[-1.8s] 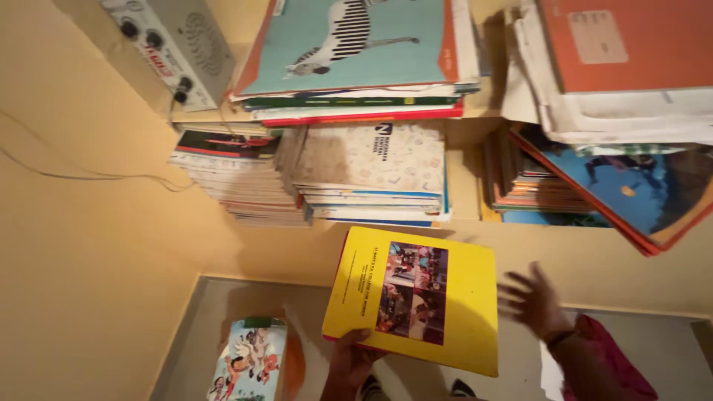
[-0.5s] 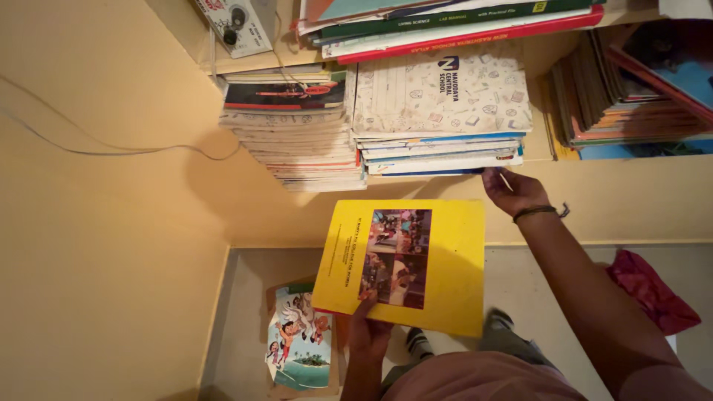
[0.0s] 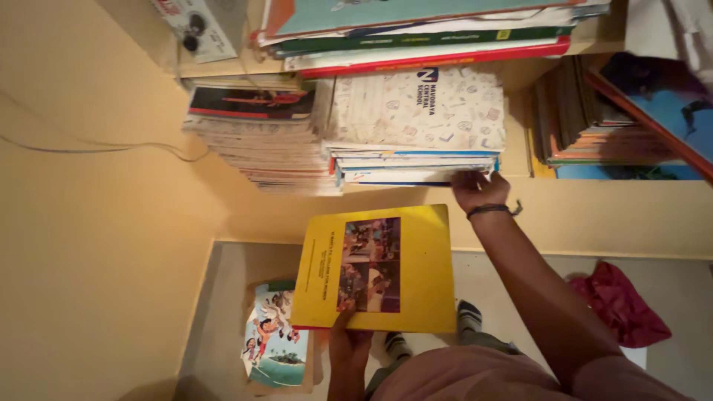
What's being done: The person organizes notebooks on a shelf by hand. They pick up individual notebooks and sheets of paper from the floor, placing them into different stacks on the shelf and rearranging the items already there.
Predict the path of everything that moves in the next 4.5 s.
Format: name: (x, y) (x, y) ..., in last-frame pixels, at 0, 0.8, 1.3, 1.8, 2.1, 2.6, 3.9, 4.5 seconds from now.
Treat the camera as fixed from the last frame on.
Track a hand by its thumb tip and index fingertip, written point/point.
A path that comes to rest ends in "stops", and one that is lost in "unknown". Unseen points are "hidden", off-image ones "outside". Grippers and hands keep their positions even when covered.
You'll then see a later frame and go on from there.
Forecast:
yellow college notebook: (377, 268) (380, 268) (382, 271) (441, 273) (478, 257) (469, 240) (457, 231) (419, 209)
left hand: (351, 309)/(348, 295) (361, 306)/(358, 296) (361, 311)/(360, 300) (411, 315)/(398, 303) (438, 296)/(426, 286) (427, 263)/(414, 256) (374, 246)/(360, 245) (349, 202)/(337, 207)
right hand: (495, 175)/(483, 172) (469, 144)/(445, 139) (465, 155)/(451, 147) (461, 168)/(454, 148) (452, 160)/(441, 148) (455, 160)/(447, 147) (530, 226)/(527, 225) (501, 183)/(504, 173)

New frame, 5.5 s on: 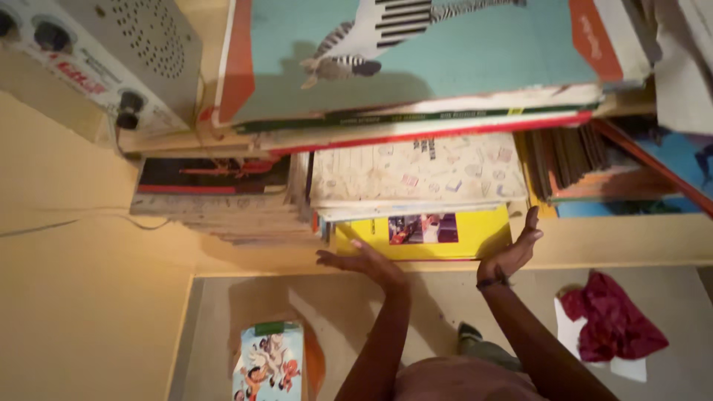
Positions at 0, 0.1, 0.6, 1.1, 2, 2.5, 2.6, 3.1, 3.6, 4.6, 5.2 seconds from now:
teal zebra graph book: (412, 42) (412, 42) (412, 42) (412, 42) (412, 42) (412, 42) (412, 42) (412, 42) (412, 42) outside (460, 85)
left hand: (355, 240)/(322, 253) (352, 237)/(321, 250) (346, 218)/(316, 239) (394, 233)/(355, 227) (400, 244)/(352, 222) (370, 289)/(363, 275) (373, 292)/(368, 280) (403, 312)/(398, 298) (470, 349)/(464, 316) (395, 87)/(384, 60) (415, 228)/(417, 214)
right hand: (540, 230)/(536, 207) (536, 222)/(527, 201) (518, 205)/(509, 195) (458, 222)/(525, 209) (442, 216)/(511, 203) (471, 269)/(506, 252) (470, 280)/(500, 259) (484, 299)/(491, 274) (494, 329)/(488, 302) (551, 118)/(598, 53) outside/(631, 123)

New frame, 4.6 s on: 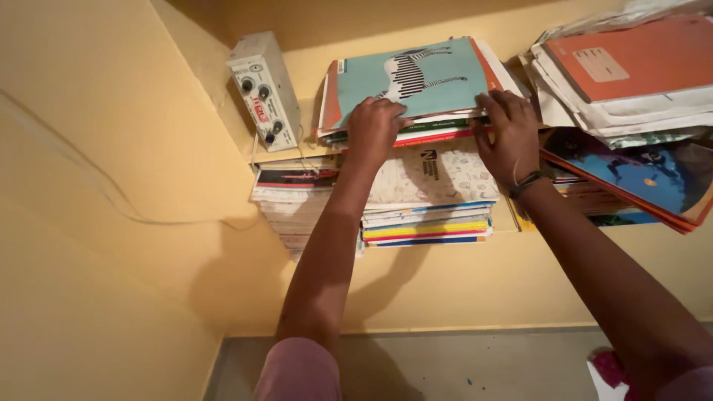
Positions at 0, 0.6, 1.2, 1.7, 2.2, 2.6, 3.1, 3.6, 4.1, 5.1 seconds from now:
teal zebra graph book: (410, 80) (431, 111) (525, 247) (601, 355) (534, 377) (427, 327) (402, 275) (451, 213) (435, 190) (427, 177)
left hand: (410, 121)/(404, 111) (421, 162)/(421, 156) (505, 334)/(493, 304) (497, 330)/(464, 288) (476, 368)/(467, 330) (398, 351)/(392, 342) (378, 314)/(379, 306) (431, 235)/(423, 232) (429, 232)/(415, 224) (421, 218)/(406, 194)
right hand: (475, 123)/(481, 96) (576, 120)/(510, 123) (593, 283)/(591, 233) (685, 386)/(655, 333) (573, 347)/(556, 327) (518, 272)/(509, 257) (500, 246)/(483, 249) (556, 237)/(529, 234) (495, 192)/(500, 189) (472, 208)/(489, 175)

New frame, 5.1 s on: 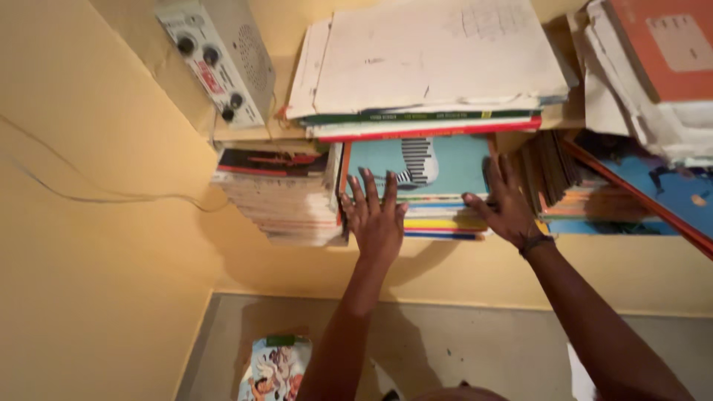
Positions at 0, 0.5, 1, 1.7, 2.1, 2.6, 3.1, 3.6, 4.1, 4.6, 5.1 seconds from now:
bunch of white paper sheets: (426, 58) (426, 58) (426, 58) (426, 58) (426, 58) (426, 58) (426, 58) (426, 58) (426, 58) (419, 42) (403, 59)
left hand: (407, 204)/(392, 174) (406, 212)/(370, 195) (411, 230)/(372, 213) (404, 234)/(366, 220) (410, 231)/(374, 214) (395, 225)/(366, 217) (405, 224)/(369, 217) (410, 234)/(406, 234) (412, 213)/(406, 169) stops
right hand: (468, 199)/(495, 157) (430, 229)/(449, 197) (425, 247)/(427, 214) (421, 252)/(423, 217) (417, 248)/(408, 217) (480, 229)/(499, 209) (485, 231)/(502, 212) (477, 203)/(518, 169) (530, 93)/(572, 56) (536, 101)/(587, 40) (550, 111)/(551, 83)

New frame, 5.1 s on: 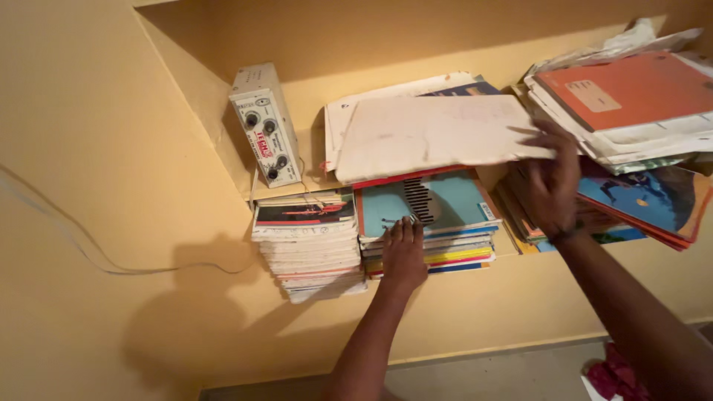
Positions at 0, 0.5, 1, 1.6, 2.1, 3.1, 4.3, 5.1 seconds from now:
dark blue question bank book: (468, 90) (476, 134) (483, 173) (525, 147) (554, 158) (626, 231) (584, 245) (572, 233)
bunch of white paper sheets: (429, 131) (453, 135) (445, 131) (430, 129) (429, 126) (440, 117) (435, 99) (435, 85)
left hand: (426, 263)/(417, 222) (425, 233)/(412, 218) (365, 178)/(365, 162) (369, 168)/(356, 152) (370, 152)/(354, 148) (393, 139)/(418, 124) (403, 105)/(417, 81) (389, 101)/(407, 77)
right hand: (530, 158)/(528, 139) (554, 152)/(537, 125) (535, 152)/(572, 103) (563, 160)/(548, 149) (610, 172)/(582, 158) (697, 264)/(662, 248) (643, 264)/(619, 249) (633, 253)/(614, 245)

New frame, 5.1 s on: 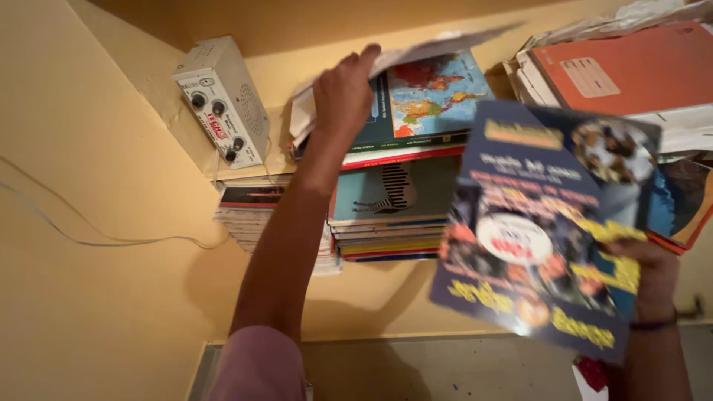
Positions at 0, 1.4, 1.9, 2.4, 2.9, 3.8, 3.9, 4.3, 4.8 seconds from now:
dark blue question bank book: (548, 225) (401, 120) (401, 120) (401, 120) hidden hidden hidden hidden hidden
bunch of white paper sheets: (401, 58) (460, 168) (474, 244) (508, 274) (488, 377) outside outside outside outside
left hand: (356, 76)/(374, 48) (423, 227)/(459, 195) (357, 269)/(365, 254) (383, 321)/(388, 295) outside outside outside outside outside
right hand: (616, 251)/(598, 241) (498, 212)/(487, 204) (538, 315)/(523, 318) (576, 357)/(565, 344) (546, 400)/(542, 369) outside outside outside outside

